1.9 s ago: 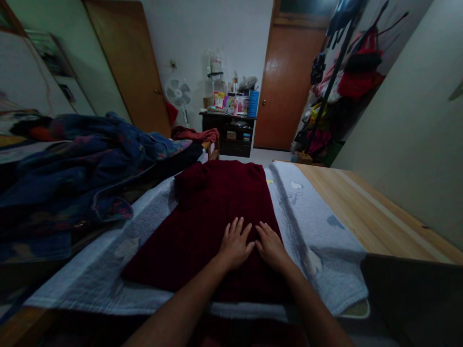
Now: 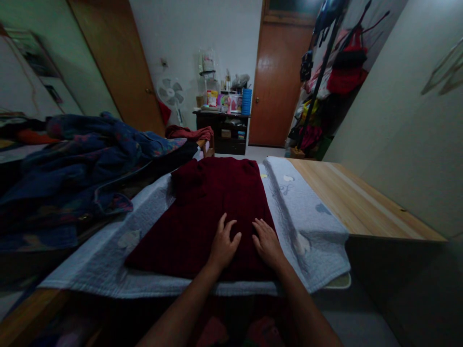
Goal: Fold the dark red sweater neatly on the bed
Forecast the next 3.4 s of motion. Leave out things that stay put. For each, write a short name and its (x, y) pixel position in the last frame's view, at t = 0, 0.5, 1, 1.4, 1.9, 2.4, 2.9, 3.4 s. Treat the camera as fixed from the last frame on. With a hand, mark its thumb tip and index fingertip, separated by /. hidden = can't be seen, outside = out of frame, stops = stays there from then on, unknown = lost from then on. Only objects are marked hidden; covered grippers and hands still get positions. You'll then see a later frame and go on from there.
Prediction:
left hand: (238, 233)/(237, 222) (226, 228)/(221, 218) (231, 233)/(231, 224) (229, 231)/(231, 225) (234, 245)/(237, 233) (191, 208)/(189, 200) (193, 200)/(192, 194) (213, 196)/(212, 185)

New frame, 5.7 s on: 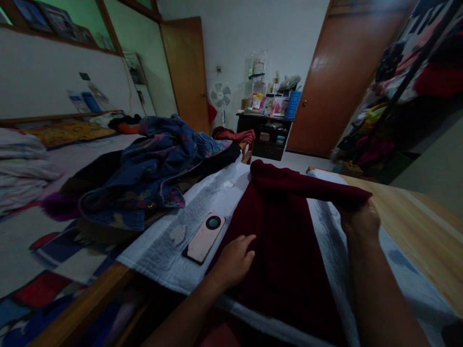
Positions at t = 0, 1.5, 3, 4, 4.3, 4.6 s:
dark red sweater: (279, 241) (279, 237) (276, 239) (280, 225) (281, 227) (281, 230)
left hand: (252, 252)/(257, 236) (252, 227)/(251, 213) (259, 233)/(256, 218) (255, 241)/(257, 226) stops
right hand: (350, 192)/(353, 190) (360, 214)/(355, 205) (281, 212)/(280, 202) (262, 241)/(262, 225) (261, 256)/(264, 236) (260, 266)/(263, 246)

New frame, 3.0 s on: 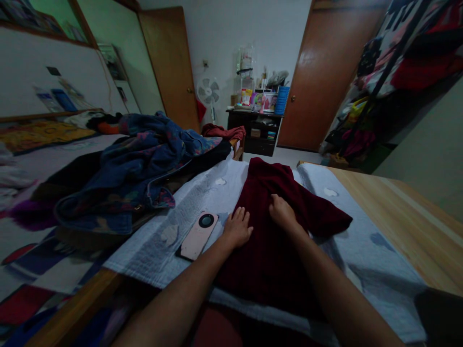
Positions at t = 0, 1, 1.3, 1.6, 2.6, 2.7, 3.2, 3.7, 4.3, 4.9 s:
dark red sweater: (269, 231) (272, 219) (273, 220) (273, 223) (274, 226) (274, 225) (273, 226) (272, 219) stops
left hand: (252, 228)/(249, 213) (249, 235)/(250, 221) (247, 235)/(248, 220) (248, 235)/(249, 220) (244, 244)/(250, 232) (247, 244)/(251, 233) (262, 252)/(256, 232) (264, 257)/(255, 233) (264, 256)/(257, 233) (264, 258)/(261, 238)
right hand: (272, 205)/(271, 196) (255, 235)/(255, 219) (255, 249)/(257, 230) (254, 259)/(256, 239) (264, 275)/(255, 247) (267, 276)/(256, 249) (271, 265)/(263, 252) (264, 234)/(258, 222) (265, 234)/(260, 222) (265, 234)/(262, 227)

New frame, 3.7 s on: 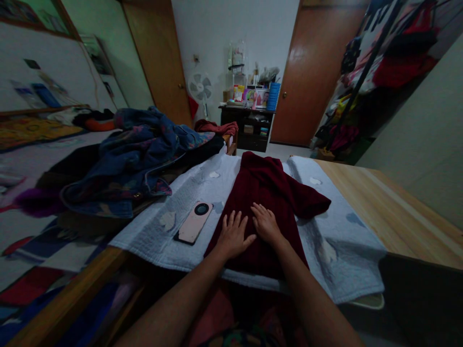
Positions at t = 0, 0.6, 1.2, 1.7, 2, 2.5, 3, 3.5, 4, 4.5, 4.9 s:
right hand: (254, 217)/(250, 208) (255, 218)/(251, 208) (256, 217)/(253, 212) (251, 198)/(248, 196) (246, 200)/(248, 192) unknown

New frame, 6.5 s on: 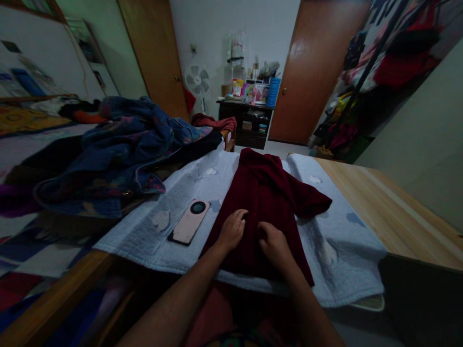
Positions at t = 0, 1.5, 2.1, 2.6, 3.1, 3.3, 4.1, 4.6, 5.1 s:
left hand: (243, 220)/(250, 212) (252, 224)/(248, 223) (240, 210)/(239, 214) (247, 219)/(252, 211) (254, 224)/(257, 212) (255, 225)/(258, 213) (257, 250)/(259, 231) (259, 256)/(262, 235) (264, 264)/(267, 243)
right hand: (264, 240)/(255, 229) (259, 240)/(259, 220) (258, 244)/(254, 225) (258, 253)/(251, 236) (257, 257)/(251, 244) (262, 263)/(254, 254) (314, 252)/(305, 241) (269, 255)/(265, 238) (272, 262)/(267, 243)

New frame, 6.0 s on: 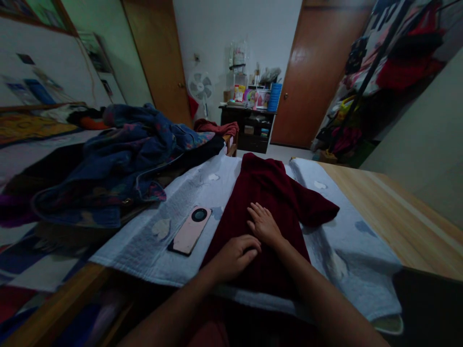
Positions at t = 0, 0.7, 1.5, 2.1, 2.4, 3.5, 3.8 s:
left hand: (256, 253)/(264, 255) (250, 186)/(251, 179) (255, 188)/(252, 181) (248, 171)/(248, 166) (245, 169)/(245, 165) (242, 166)/(241, 164) (244, 165)/(241, 163)
right hand: (249, 222)/(247, 209) (257, 223)/(250, 214) (275, 171)/(278, 169) (274, 167)/(274, 170) (273, 172)/(276, 171) (279, 172)/(280, 172) (279, 171)/(280, 172)

